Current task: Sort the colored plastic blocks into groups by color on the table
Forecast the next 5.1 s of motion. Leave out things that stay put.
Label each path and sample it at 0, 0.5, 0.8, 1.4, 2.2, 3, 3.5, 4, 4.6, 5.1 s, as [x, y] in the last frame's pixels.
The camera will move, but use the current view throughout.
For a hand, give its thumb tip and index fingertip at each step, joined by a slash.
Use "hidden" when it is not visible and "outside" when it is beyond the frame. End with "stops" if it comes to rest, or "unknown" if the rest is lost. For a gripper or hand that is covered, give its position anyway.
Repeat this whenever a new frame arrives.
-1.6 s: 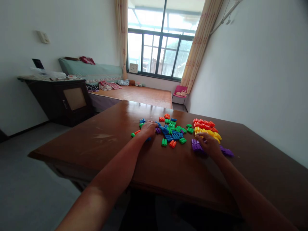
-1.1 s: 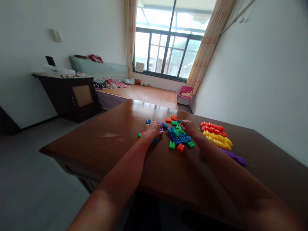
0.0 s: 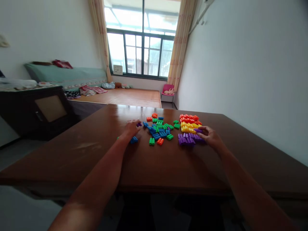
purple block: [198, 130] [202, 147] [206, 149] [205, 146] [201, 144] [201, 144] hidden hidden hidden hidden
purple block: [139, 124] [193, 139] hidden hidden hidden hidden hidden hidden hidden hidden
purple block: hidden hidden hidden hidden hidden [166, 124] [190, 136] hidden hidden hidden
orange block: [160, 141] [160, 141] [160, 141] [160, 141] [160, 141] [160, 141] [160, 141] [160, 141] [160, 141] [147, 136]
left hand: [140, 127]/[142, 124] [194, 142]/[197, 137] [200, 147]/[200, 140] [199, 148]/[198, 142] [167, 124]/[168, 125] [168, 125]/[170, 124] [192, 140]/[194, 134] [167, 131]/[169, 130] [129, 126]/[129, 126] unknown
right hand: [195, 134]/[196, 130] [203, 150]/[202, 143] [210, 147]/[207, 147] [204, 146]/[207, 145] [210, 143]/[207, 142] [208, 142]/[205, 141] [204, 141]/[204, 139] [208, 146]/[207, 145] [195, 141]/[192, 138] [159, 134]/[155, 129]

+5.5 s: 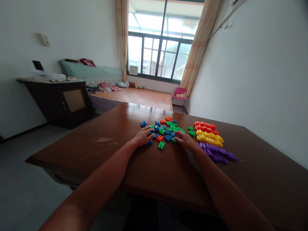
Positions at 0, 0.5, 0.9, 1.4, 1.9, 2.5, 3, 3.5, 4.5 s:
blue block: hidden hidden hidden [181, 129] [244, 150] [231, 140] stops
left hand: [154, 135]/[154, 130] [150, 132]/[153, 130] [150, 132]/[153, 131] [151, 132]/[152, 133] [152, 131]/[151, 132] [155, 131]/[151, 131] [154, 130]/[151, 132] [163, 128]/[162, 130] [163, 129]/[166, 128]
right hand: [176, 138]/[174, 134] [171, 133]/[167, 130] [166, 135]/[163, 131] [183, 132]/[183, 128] [241, 150]/[247, 152] [231, 141]/[230, 139] [237, 142]/[235, 139] [234, 143]/[233, 141] [195, 129]/[193, 127]

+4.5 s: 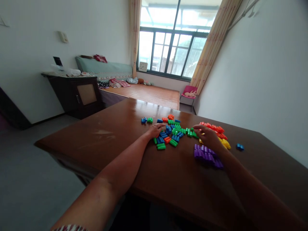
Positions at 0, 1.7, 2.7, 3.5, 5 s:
blue block: [160, 121] [160, 121] [160, 121] [160, 121] [174, 121]
left hand: [163, 127]/[166, 126] [161, 125]/[161, 123] [183, 127]/[180, 125] [159, 119]/[157, 119] [174, 120]/[172, 124]

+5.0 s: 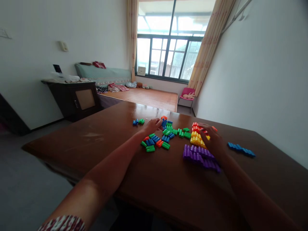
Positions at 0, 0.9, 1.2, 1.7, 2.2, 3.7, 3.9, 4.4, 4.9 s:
blue block: [164, 123] [243, 142] [233, 143] [231, 144] hidden hidden hidden hidden hidden
blue block: [135, 122] [135, 122] [135, 122] [135, 122] [146, 120] [238, 148] hidden hidden hidden
blue block: [169, 123] [169, 123] [169, 123] [169, 123] [169, 123] [169, 123] [169, 123] [169, 122] [196, 130]
left hand: [163, 121]/[162, 126] [154, 119]/[154, 121] [150, 119]/[150, 121] [125, 115]/[126, 112] [147, 119]/[146, 119] [151, 122]/[152, 121] [160, 124]/[162, 122] [171, 124]/[171, 122] [196, 131]/[194, 129]
right hand: [202, 132]/[198, 125] [244, 144]/[244, 140] [236, 145]/[234, 141] [238, 143]/[235, 138] [234, 138]/[231, 131] [238, 148]/[241, 149] [240, 143]/[240, 145] [233, 141]/[233, 141] [197, 135]/[196, 126]

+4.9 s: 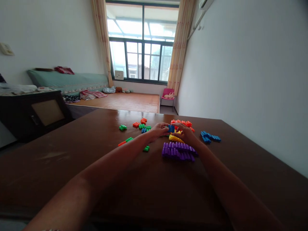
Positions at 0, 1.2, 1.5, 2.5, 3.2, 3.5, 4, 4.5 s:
blue block: [171, 128] [215, 139] [212, 138] hidden hidden hidden hidden hidden
blue block: [151, 139] [151, 139] [151, 139] [160, 138] [221, 139] [219, 139] [215, 139] hidden
left hand: [171, 129]/[170, 127] [134, 131]/[135, 131] [145, 139]/[149, 138] [159, 141]/[157, 137] [142, 129]/[141, 128] [137, 132]/[137, 132] [131, 148]/[137, 141] [141, 138]/[144, 134]
right hand: [173, 133]/[171, 124] [214, 141]/[214, 139] [214, 133]/[211, 131] [167, 136]/[165, 133] [221, 138]/[224, 139] unknown

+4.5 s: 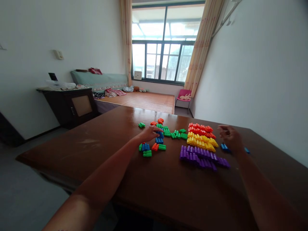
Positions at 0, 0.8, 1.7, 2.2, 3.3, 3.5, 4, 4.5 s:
blue block: [160, 134] [230, 134] [250, 154] [251, 156] [251, 156] [251, 156] hidden hidden
blue block: [159, 141] [159, 141] [159, 141] [159, 141] [168, 134] [179, 138] [233, 132] [261, 154]
left hand: [160, 136]/[163, 133] [161, 132]/[162, 132] [156, 131]/[157, 130] [156, 133]/[157, 133] [165, 134]/[170, 134] [175, 138]/[179, 138] [156, 131]/[160, 131] [148, 127]/[151, 127]
right hand: [218, 129]/[218, 128] [233, 134]/[234, 134] [255, 156]/[255, 158] [261, 150]/[260, 151] [206, 131]/[204, 130] [184, 138]/[178, 138] [235, 134]/[236, 132] [265, 155]/[265, 157]

